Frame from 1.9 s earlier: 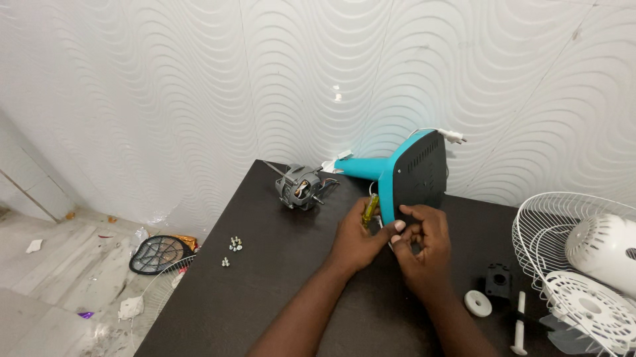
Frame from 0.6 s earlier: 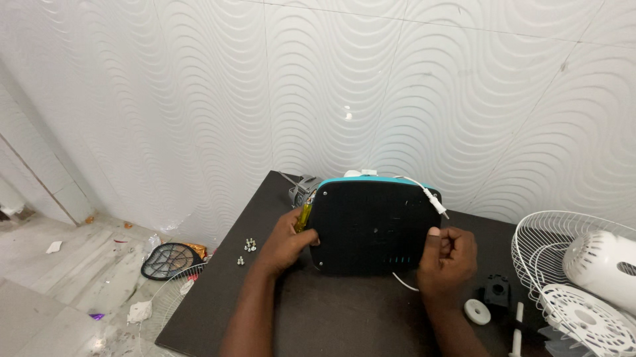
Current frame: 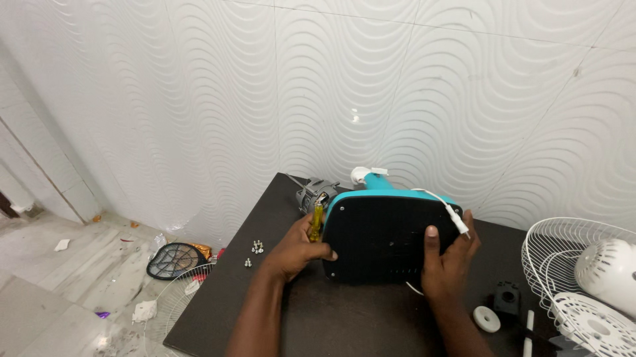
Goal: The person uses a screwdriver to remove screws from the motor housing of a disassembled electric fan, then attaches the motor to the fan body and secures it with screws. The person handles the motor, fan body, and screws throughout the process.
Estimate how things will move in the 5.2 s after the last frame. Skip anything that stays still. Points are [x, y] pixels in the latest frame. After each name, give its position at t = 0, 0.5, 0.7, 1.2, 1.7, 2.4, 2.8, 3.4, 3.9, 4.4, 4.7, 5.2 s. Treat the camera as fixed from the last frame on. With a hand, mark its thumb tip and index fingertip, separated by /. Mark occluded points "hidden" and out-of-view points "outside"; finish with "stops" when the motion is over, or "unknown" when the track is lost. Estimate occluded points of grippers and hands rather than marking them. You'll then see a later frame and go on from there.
turquoise fan stand with black base plate: [390, 231] [414, 218] [413, 212] [427, 214] [430, 205] [434, 206] stops
yellow-handled screwdriver: [316, 223] [356, 236] [363, 239] [377, 248] [389, 252] [320, 181] [339, 167] [340, 165] [340, 162] [343, 170] stops
white wing knob with bolt: [379, 171] [379, 171] [379, 171] [379, 171] [379, 171] [379, 171] [344, 158] hidden hidden [345, 155] stops
left hand: [332, 254]/[334, 218] [383, 268]/[377, 235] [393, 270]/[386, 238] [402, 279]/[399, 245] [404, 279]/[411, 238] [330, 183]/[325, 172] [345, 174]/[338, 165] [341, 172]/[338, 167] [348, 171]/[340, 154] [354, 174]/[343, 172] [337, 176]/[345, 155] [338, 176]/[346, 159]
right hand: [432, 229]/[468, 215] [419, 234]/[463, 215] [387, 250]/[445, 213] [392, 247]/[457, 215] [404, 249]/[456, 204] [429, 247]/[450, 218] [432, 249]/[452, 225] stops

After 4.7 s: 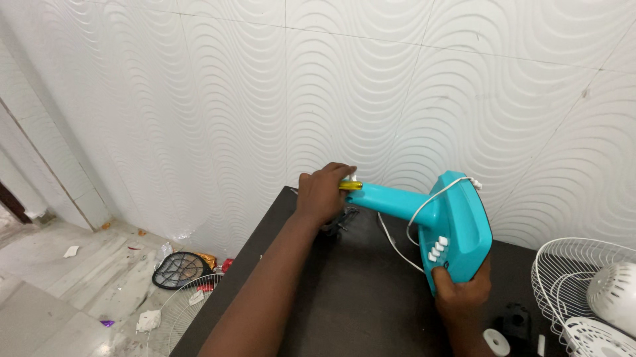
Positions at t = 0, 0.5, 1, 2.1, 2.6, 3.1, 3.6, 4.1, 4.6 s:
left hand: [343, 189]/[352, 168] [344, 188]/[352, 172] [355, 186]/[348, 170] [352, 190]/[343, 182] [355, 193]/[348, 182] [351, 192]/[351, 178] [354, 194]/[349, 178] [360, 198]/[342, 181] [353, 191]/[348, 178]
right hand: [440, 264]/[463, 240] [440, 266]/[463, 242] [439, 265]/[464, 241] [397, 266]/[401, 236] [376, 268]/[388, 223] [371, 238]/[373, 191] [366, 249]/[379, 205] stops

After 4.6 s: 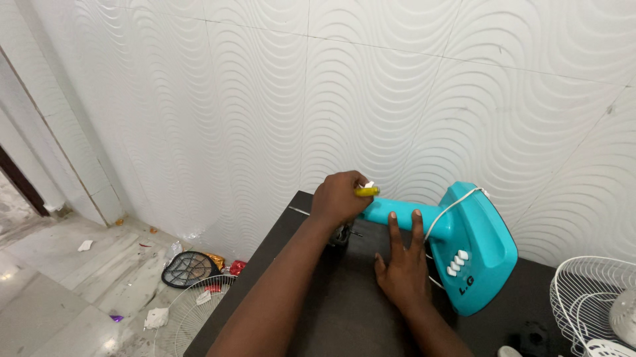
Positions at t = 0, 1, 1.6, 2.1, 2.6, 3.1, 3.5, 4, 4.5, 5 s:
yellow-handled screwdriver: [366, 191] [342, 209] [317, 235] [281, 276] [279, 296] [280, 297] [270, 292] [322, 271] [405, 268] [444, 270]
white wing knob with bolt: [369, 184] [347, 197] [330, 224] [298, 261] [294, 284] [288, 285] [278, 286] stops
left hand: [369, 198]/[364, 186] [355, 205]/[349, 196] [325, 235]/[326, 215] [288, 274]/[292, 255] [288, 300]/[285, 287] [284, 302]/[278, 290] [278, 300]/[267, 283] [320, 281]/[310, 266] [388, 253]/[395, 238] [409, 281]/[409, 250]
right hand: [378, 257]/[394, 212] [384, 257]/[392, 219] [382, 257]/[388, 227] [324, 283]/[327, 260] [309, 287]/[302, 276] [301, 294]/[298, 256] [300, 298]/[300, 257] [334, 275]/[324, 262] [408, 261]/[409, 259] [433, 256]/[439, 263]

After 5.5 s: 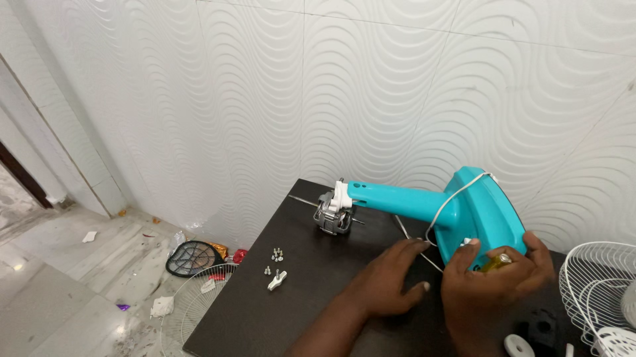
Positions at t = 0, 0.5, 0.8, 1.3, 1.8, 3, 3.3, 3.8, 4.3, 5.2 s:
turquoise fan stand with black base plate: [470, 221] [472, 217] [473, 218] [447, 211] [435, 223] [420, 214] [421, 219] [418, 231] stops
yellow-handled screwdriver: [494, 264] [496, 262] [492, 262] [449, 257] [457, 267] [418, 268] [413, 268] [411, 268] [393, 303] [392, 313]
left hand: [426, 288]/[424, 242] [452, 307]/[450, 245] [453, 306]/[446, 244] [439, 269]/[430, 239] [414, 262]/[407, 223] [379, 258]/[373, 225] [384, 261]/[379, 222] [382, 245]/[370, 215] [371, 252]/[374, 240] [372, 253]/[375, 241]
right hand: [477, 242]/[503, 255] [470, 243]/[500, 254] [468, 243]/[495, 253] [420, 240]/[450, 248] [480, 239]/[464, 245] [436, 245]/[426, 253] [432, 246]/[425, 255] [397, 255]/[411, 261] [375, 296]/[381, 286] [379, 305]/[385, 298]

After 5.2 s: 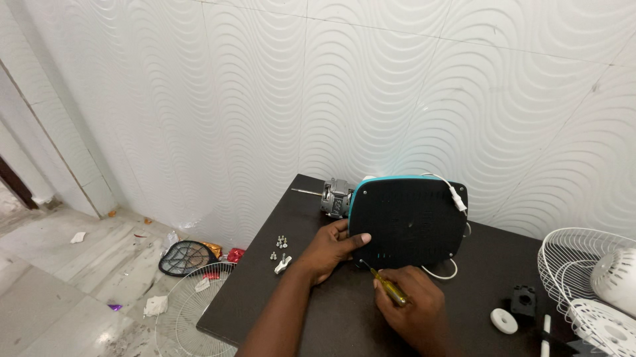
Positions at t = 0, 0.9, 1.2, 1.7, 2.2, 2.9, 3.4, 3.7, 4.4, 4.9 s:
right hand: [377, 281]/[383, 275] [365, 286]/[376, 278] [367, 289]/[367, 278] [369, 282]/[378, 276] [365, 293]/[367, 275] [369, 291]/[370, 278] [370, 281]/[380, 274] [372, 287]/[370, 277] [364, 289]/[366, 273] [366, 287]/[367, 278]

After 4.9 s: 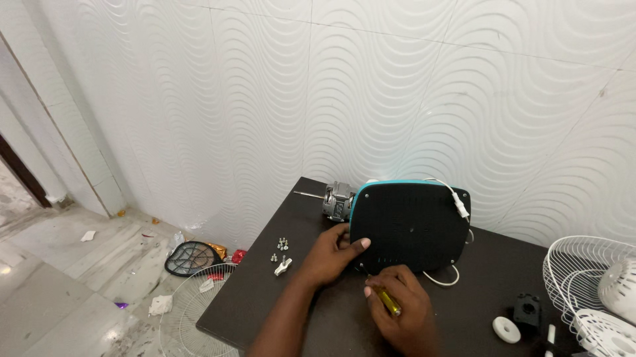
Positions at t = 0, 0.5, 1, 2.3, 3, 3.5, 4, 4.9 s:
yellow-handled screwdriver: [386, 298] [386, 295] [392, 293] [397, 289] [396, 289] [398, 289] [398, 290] [391, 290]
left hand: [367, 242]/[362, 230] [358, 270]/[357, 256] [363, 269]/[361, 262] [367, 270]/[361, 263] [370, 271]/[362, 262] [369, 270]/[363, 263] [368, 270]/[361, 263] [330, 249]/[330, 241]
right hand: [367, 290]/[369, 280] [373, 292]/[371, 275] [375, 286]/[379, 275] [380, 280]/[386, 273] [380, 281]/[386, 273] [380, 281]/[386, 273] [380, 281]/[386, 274] [374, 284]/[378, 277]

